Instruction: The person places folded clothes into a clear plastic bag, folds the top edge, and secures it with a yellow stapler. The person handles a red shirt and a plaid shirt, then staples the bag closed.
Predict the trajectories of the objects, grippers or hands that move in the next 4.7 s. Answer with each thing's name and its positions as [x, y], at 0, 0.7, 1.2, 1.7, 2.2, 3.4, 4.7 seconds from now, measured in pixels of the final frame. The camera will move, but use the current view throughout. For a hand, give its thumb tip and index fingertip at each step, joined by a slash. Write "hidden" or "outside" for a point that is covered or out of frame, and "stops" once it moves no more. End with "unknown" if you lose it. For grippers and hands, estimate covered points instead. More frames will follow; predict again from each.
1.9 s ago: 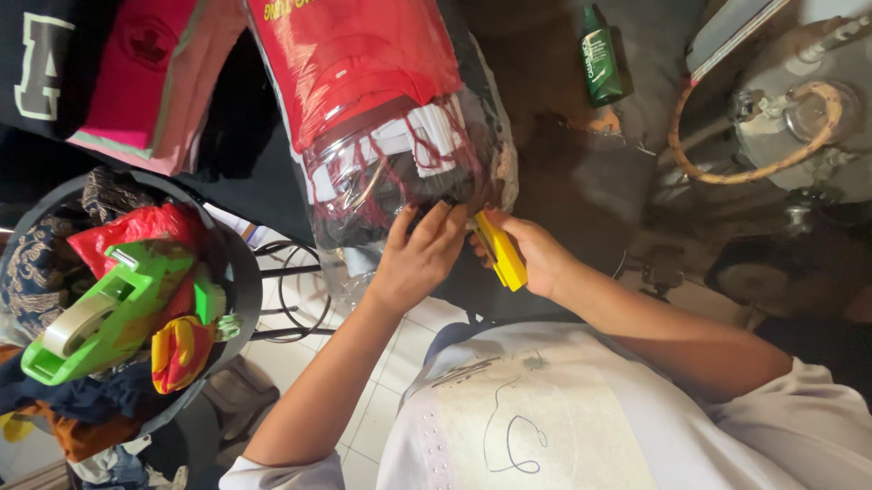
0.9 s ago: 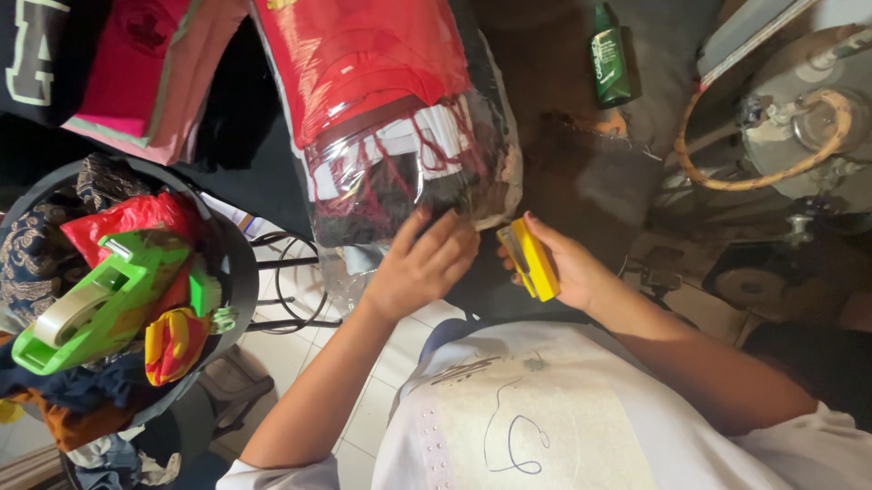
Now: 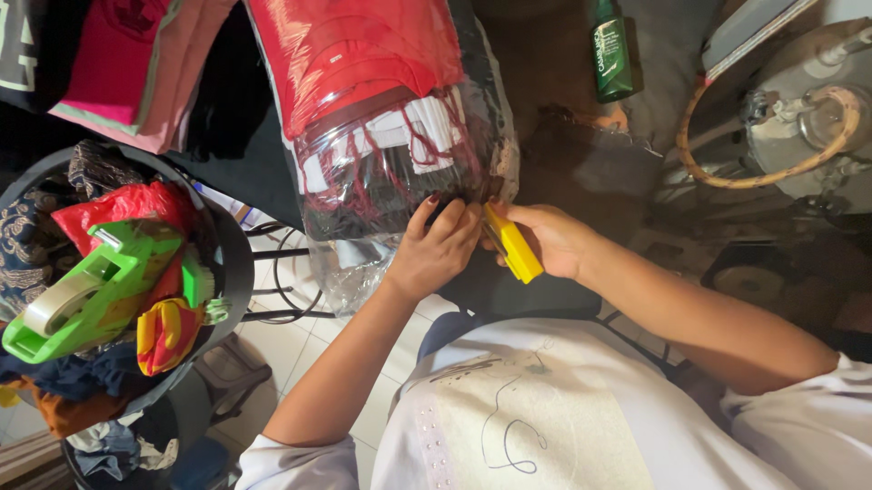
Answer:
yellow stapler: [512, 245] [565, 226] [593, 150] stops
clear plastic bag of folded clothes: [381, 106] [374, 100] [390, 96] [387, 94] [368, 78] [362, 79] [371, 87]
left hand: [465, 235]/[471, 217] [430, 276]/[432, 265] [403, 302]/[378, 292] [346, 294]/[341, 284] [351, 273]/[368, 263] [432, 231]/[444, 244] [417, 274]/[441, 268]
right hand: [501, 203]/[485, 217] [542, 218]/[538, 197] [490, 226]/[496, 214] [450, 282]/[449, 275] [364, 241]/[353, 242] [404, 310]/[408, 282] [440, 255]/[446, 251]

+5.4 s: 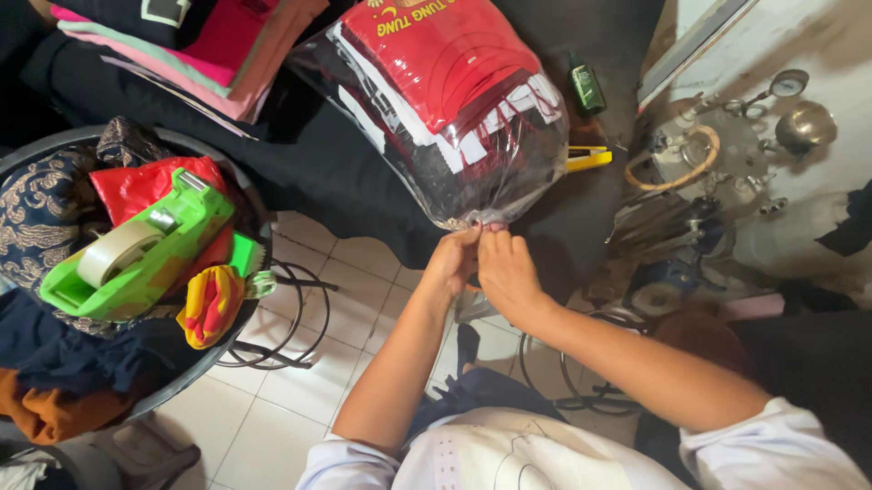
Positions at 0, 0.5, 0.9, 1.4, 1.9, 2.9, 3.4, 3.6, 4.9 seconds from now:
clear plastic bag of folded clothes: [450, 106] [459, 105] [466, 98] [466, 90] [480, 101] [493, 91] [507, 87] [504, 89] [500, 102]
left hand: [478, 225]/[494, 226] [473, 234]/[480, 234] [482, 252]/[487, 245] [496, 280]/[521, 283] [549, 247]/[556, 225] [537, 232]/[539, 213] [534, 227]/[539, 214] [529, 226]/[535, 216] [519, 227]/[527, 207]
right hand: [488, 265]/[488, 236] [492, 230]/[472, 242] [483, 226]/[482, 236] [482, 225]/[481, 234] [516, 223]/[516, 216] [538, 212]/[537, 207] [574, 203]/[560, 195] [573, 200]/[558, 192] [548, 215]/[544, 211]

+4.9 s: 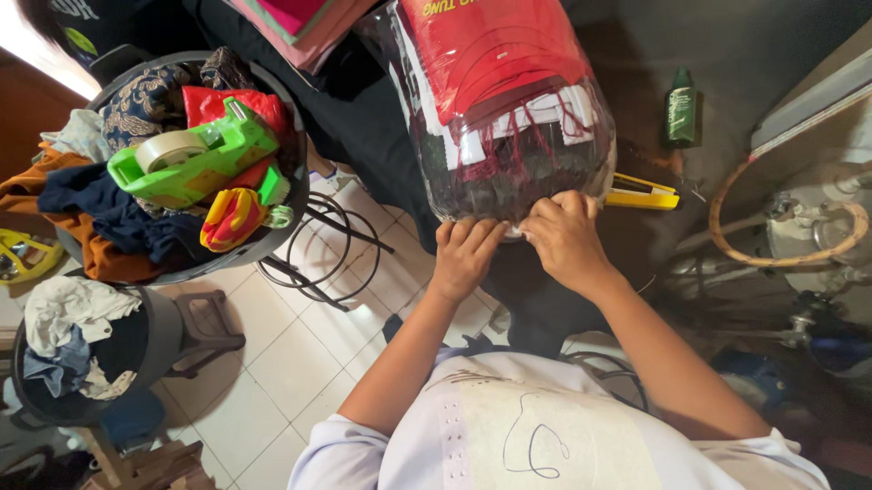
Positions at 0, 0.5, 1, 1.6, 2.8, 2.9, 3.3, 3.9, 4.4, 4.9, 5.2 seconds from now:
yellow stapler: [642, 195] [642, 195] [642, 195] [642, 195] [642, 195] [642, 195] [642, 195] [642, 195] [642, 195] [594, 262] [525, 276]
left hand: [492, 238]/[504, 219] [494, 242]/[502, 236] [495, 235]/[491, 220] [484, 239]/[488, 228] [468, 241]/[454, 225] [471, 236]/[461, 220] [467, 229]/[467, 221] [466, 229]/[461, 222] [473, 226]/[468, 216] [472, 226]/[466, 217] [473, 236]/[467, 225]
right hand: [525, 235]/[522, 230] [517, 245]/[513, 237] [514, 235]/[512, 230] [507, 233]/[509, 228] [490, 231]/[488, 227] [489, 231]/[487, 227] [490, 229]/[487, 225] [484, 226]/[482, 225] [553, 242]/[548, 241] [578, 274]/[592, 240] [506, 261]/[502, 250]

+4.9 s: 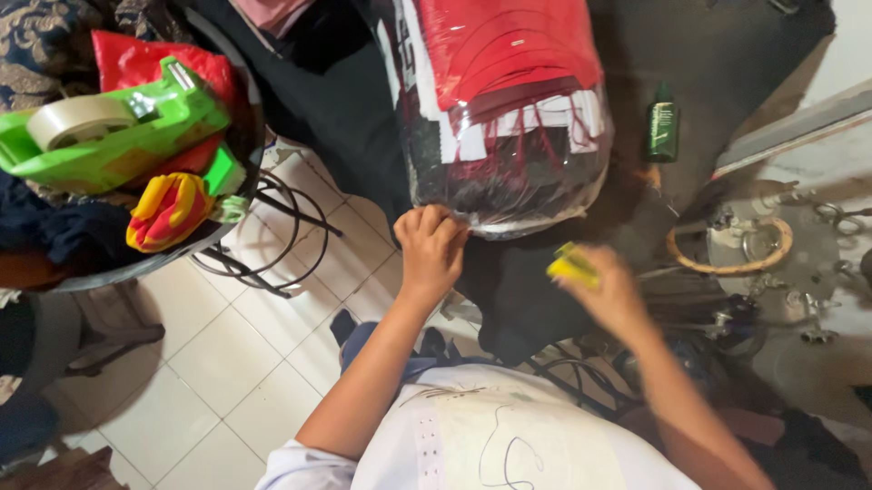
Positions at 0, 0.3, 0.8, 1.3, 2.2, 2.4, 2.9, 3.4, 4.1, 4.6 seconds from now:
yellow stapler: [574, 268] [507, 282] [498, 277] [497, 283] [488, 283] [488, 285] [482, 284] [473, 282] [465, 290] [460, 289]
clear plastic bag of folded clothes: [501, 95] [501, 101] [496, 105] [496, 111] [481, 108] [483, 112] [485, 110] [477, 105] [489, 119] [482, 129]
left hand: [466, 233]/[462, 223] [465, 242]/[461, 232] [456, 253]/[457, 244] [450, 261]/[453, 247] [439, 252]/[446, 242] [441, 253]/[445, 243] [448, 256]/[437, 251] [434, 265]/[435, 258] [438, 254]/[455, 263] [448, 246]/[463, 263]
right hand: [561, 282]/[576, 248] [495, 269]/[488, 255] [486, 250]/[480, 254] [483, 248]/[480, 253] [481, 251]/[481, 251] [480, 252]/[478, 254] [474, 249]/[474, 252] [475, 247]/[473, 247] [463, 255]/[458, 253] [460, 253]/[455, 254]

